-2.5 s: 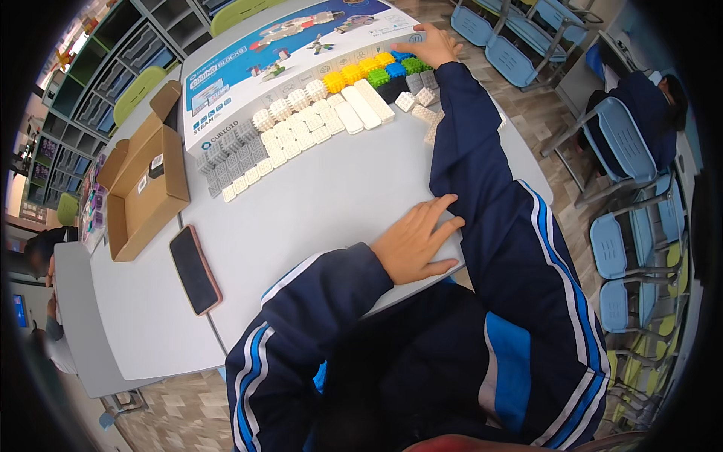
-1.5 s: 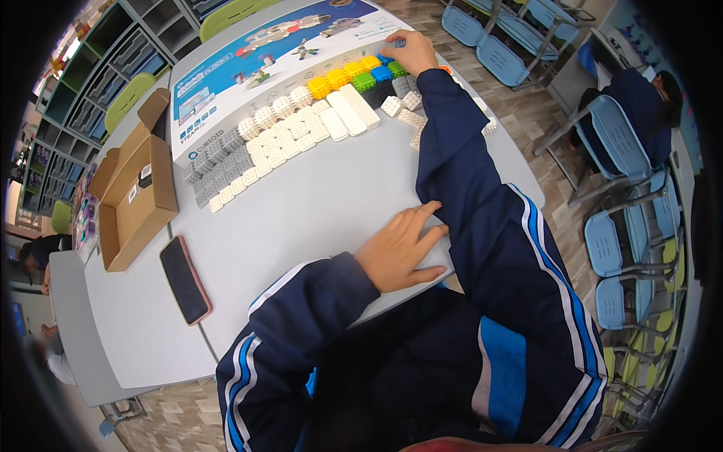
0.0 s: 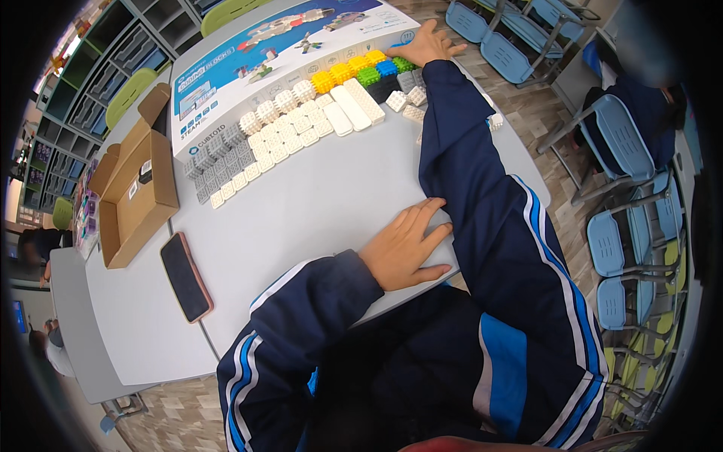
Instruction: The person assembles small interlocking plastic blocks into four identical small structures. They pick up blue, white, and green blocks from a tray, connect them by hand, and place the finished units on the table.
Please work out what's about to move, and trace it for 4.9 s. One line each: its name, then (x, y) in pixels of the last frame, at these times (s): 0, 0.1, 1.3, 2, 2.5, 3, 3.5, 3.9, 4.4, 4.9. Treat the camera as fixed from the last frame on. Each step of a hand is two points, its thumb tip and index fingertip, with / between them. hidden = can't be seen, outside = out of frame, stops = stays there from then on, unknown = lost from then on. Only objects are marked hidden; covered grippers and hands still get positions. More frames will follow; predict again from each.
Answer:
blue studded block: hidden hidden (340, 70) (311, 214) (307, 183) stops
blue studded block: hidden hidden (336, 90) (318, 230) (315, 204) (320, 204) (320, 207) (317, 206) stops
blue studded block: hidden hidden (330, 109) (328, 252) (350, 157) stops
blue studded block: (386, 68) (386, 68) (386, 68) (386, 68) (386, 68) (386, 68) (385, 67) (384, 69) (384, 66) (380, 48)
left hand: (446, 267)/(447, 230) (446, 267)/(447, 230) (398, 235)/(376, 206) (289, 209)/(290, 178) (312, 206)/(285, 174) (335, 211)/(324, 179) (330, 214)/(325, 189) (325, 213)/(319, 190) (325, 214)/(318, 190) (320, 208)/(315, 194)
right hand: (386, 55)/(431, 22) (386, 55)/(431, 21) (321, 120)/(334, 50) (329, 271)/(295, 204) (355, 153)/(356, 111) (384, 65)/(388, 58) (384, 68)/(392, 59) (382, 63)/(388, 59) (378, 71)/(390, 63) (371, 44)/(387, 37)

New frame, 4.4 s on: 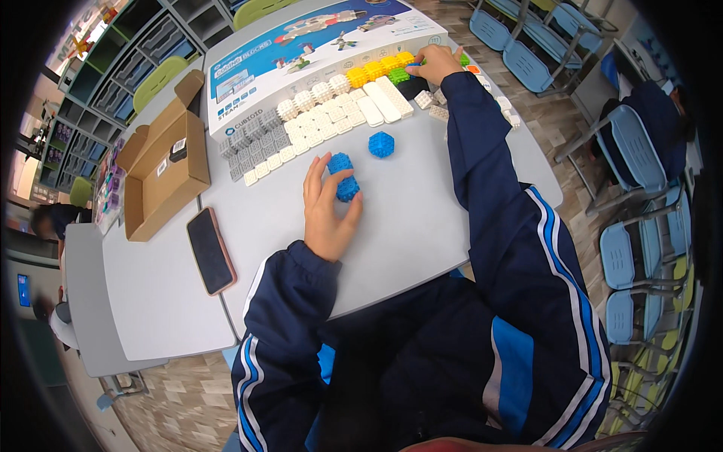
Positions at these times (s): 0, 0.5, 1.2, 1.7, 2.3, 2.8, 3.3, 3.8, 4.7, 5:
blue studded block: (340, 165) (339, 165) (342, 165) (335, 166) (324, 172) stops
blue studded block: (347, 189) (343, 191) (345, 194) (338, 193) (334, 197) (336, 197) (334, 199) (332, 204) (341, 206) (340, 205)
blue studded block: (381, 145) (381, 145) hidden hidden (368, 146) (366, 146) (367, 149) (367, 150) (364, 157) (365, 156)
blue studded block: (412, 67) (410, 50) (372, 187) (373, 186) (372, 187) (372, 187) (374, 189) (382, 190) (388, 191) (389, 192)
left hand: (355, 197)/(350, 173) (350, 191)/(346, 177) (346, 183)/(344, 163) (343, 182)/(336, 164) (331, 184)/(322, 169) (334, 182)/(324, 168) (340, 186)/(325, 164) (337, 183)/(320, 161) (332, 189)/(321, 170) (333, 189)/(321, 164)
right hand: (407, 71)/(418, 64) (402, 46)/(417, 40) (373, 195)/(375, 171) (372, 195)/(371, 172) (371, 162)/(366, 153) (373, 160)/(360, 146) (370, 174)/(356, 156) (377, 186)/(352, 162) (377, 178)/(358, 151) (379, 183)/(356, 151)

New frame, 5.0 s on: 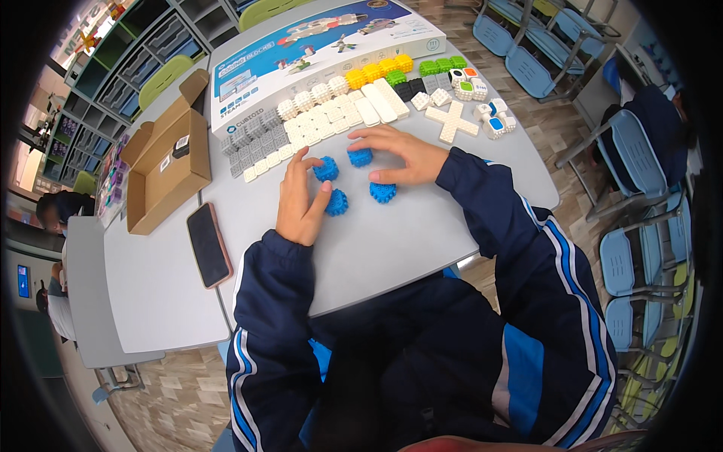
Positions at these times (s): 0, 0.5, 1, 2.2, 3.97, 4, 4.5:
left hand: (329, 186)/(318, 162) (341, 195)/(324, 163) (342, 195)/(326, 164) (341, 207)/(332, 179) (317, 187)/(320, 178) stops
right hand: (373, 181)/(352, 150) (373, 191)/(351, 154) (371, 191)/(352, 153) (385, 172)/(370, 147) (364, 139)/(358, 123) stops

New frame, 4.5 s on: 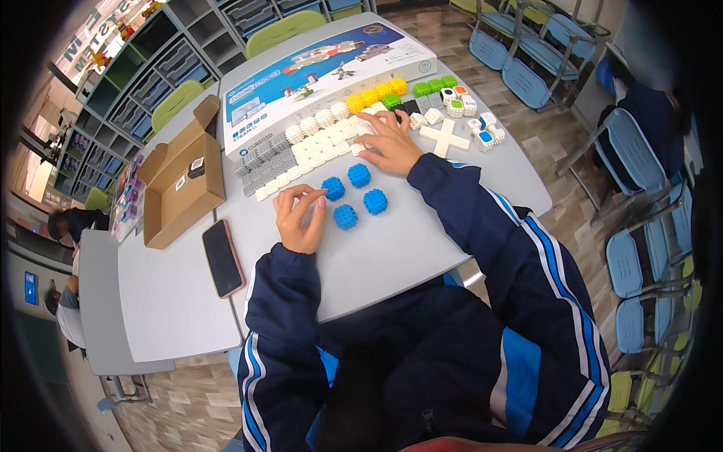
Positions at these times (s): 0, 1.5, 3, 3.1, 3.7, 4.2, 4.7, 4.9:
small white square plate: (358, 148) (356, 167) (357, 168) (357, 169) (354, 170) (355, 169) (355, 163) (355, 163)
left hand: (322, 202)/(324, 193) (344, 182)/(347, 173) (347, 182)/(352, 173) (347, 182)/(351, 174) (348, 180)/(350, 176) (347, 178)/(351, 175) (339, 177)/(345, 170) (330, 176)/(334, 170)
right hand: (363, 156)/(358, 145) (362, 178)/(354, 160) (363, 167)/(356, 162) (363, 167)/(357, 164) (359, 170)/(358, 168) (361, 169)/(358, 168) (366, 146)/(352, 140) (358, 148)/(345, 144)

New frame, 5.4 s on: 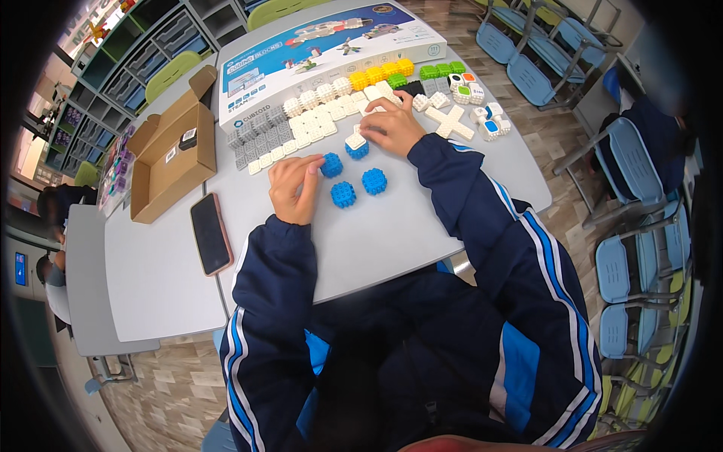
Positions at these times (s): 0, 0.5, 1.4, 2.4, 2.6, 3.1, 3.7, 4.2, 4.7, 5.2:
small white square plate: (359, 129) (321, 157) (326, 159) (325, 160) (327, 160) (327, 160) (328, 156) (332, 160) (323, 154) (311, 148)
left hand: (314, 166)/(321, 160) (307, 166)/(314, 162) (319, 168)/(325, 163) (317, 167)/(321, 161) (318, 167)/(324, 162) (323, 168)/(323, 168) (320, 162)/(322, 161) (319, 166)/(319, 158) (327, 167)/(313, 141) (312, 156)/(310, 142)
right hand: (365, 134)/(364, 129) (332, 164)/(327, 158) (335, 166)/(331, 160) (331, 167)/(329, 160) (335, 168)/(329, 161) (334, 166)/(327, 160) (332, 162)/(331, 155) (351, 134)/(346, 126) (355, 156)/(340, 134) (350, 140)/(337, 128)

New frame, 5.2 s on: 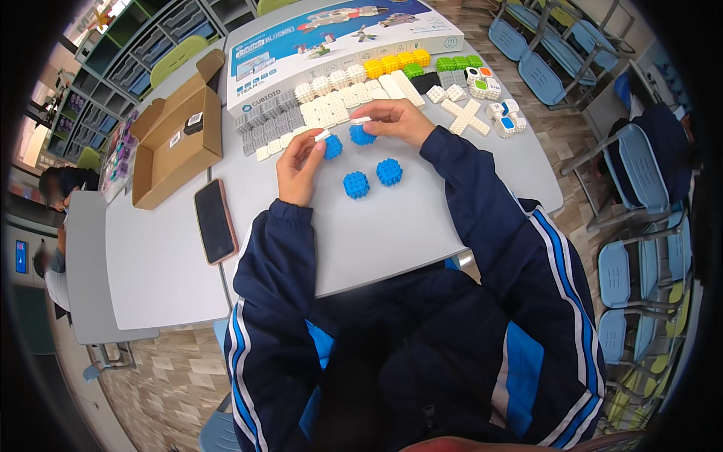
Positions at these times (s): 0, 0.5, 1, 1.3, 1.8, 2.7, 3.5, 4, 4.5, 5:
blue studded block: (331, 147) (311, 143) (314, 156) (325, 152) (334, 148) (340, 153) stops
blue studded block: (363, 133) (392, 115) (391, 134) (377, 126) (363, 133) stops
small white square plate: (360, 120) (385, 106) (382, 129) (367, 119) (362, 125) stops
small white square plate: (322, 136) (306, 131) (317, 136) (324, 139) (330, 140) (336, 145) stops
small white square plate: (341, 116) (341, 116) (341, 116) (341, 116) (341, 116) (341, 116) (353, 116) (361, 118) (376, 129) (390, 140)
small white square plate: (328, 122) (328, 122) (328, 122) (328, 122) (328, 122) (328, 122) (330, 120) (325, 138) (320, 152) (319, 160)
left hand: (322, 144)/(320, 130) (325, 146)/(310, 126) (329, 155)/(309, 149) (335, 162)/(326, 132) (337, 163)/(330, 133) (341, 167)/(335, 133) (324, 134)/(327, 127) (310, 136)/(323, 135) (308, 140)/(318, 146) (317, 159)/(313, 161)
right hand: (362, 129)/(350, 116) (389, 81)/(381, 105) (367, 107)/(368, 129) (361, 106)/(359, 120) (359, 145)/(352, 123) (350, 131)/(343, 116) (361, 114)/(353, 109) (361, 110)/(365, 121) (365, 106)/(389, 135) (372, 107)/(393, 140)

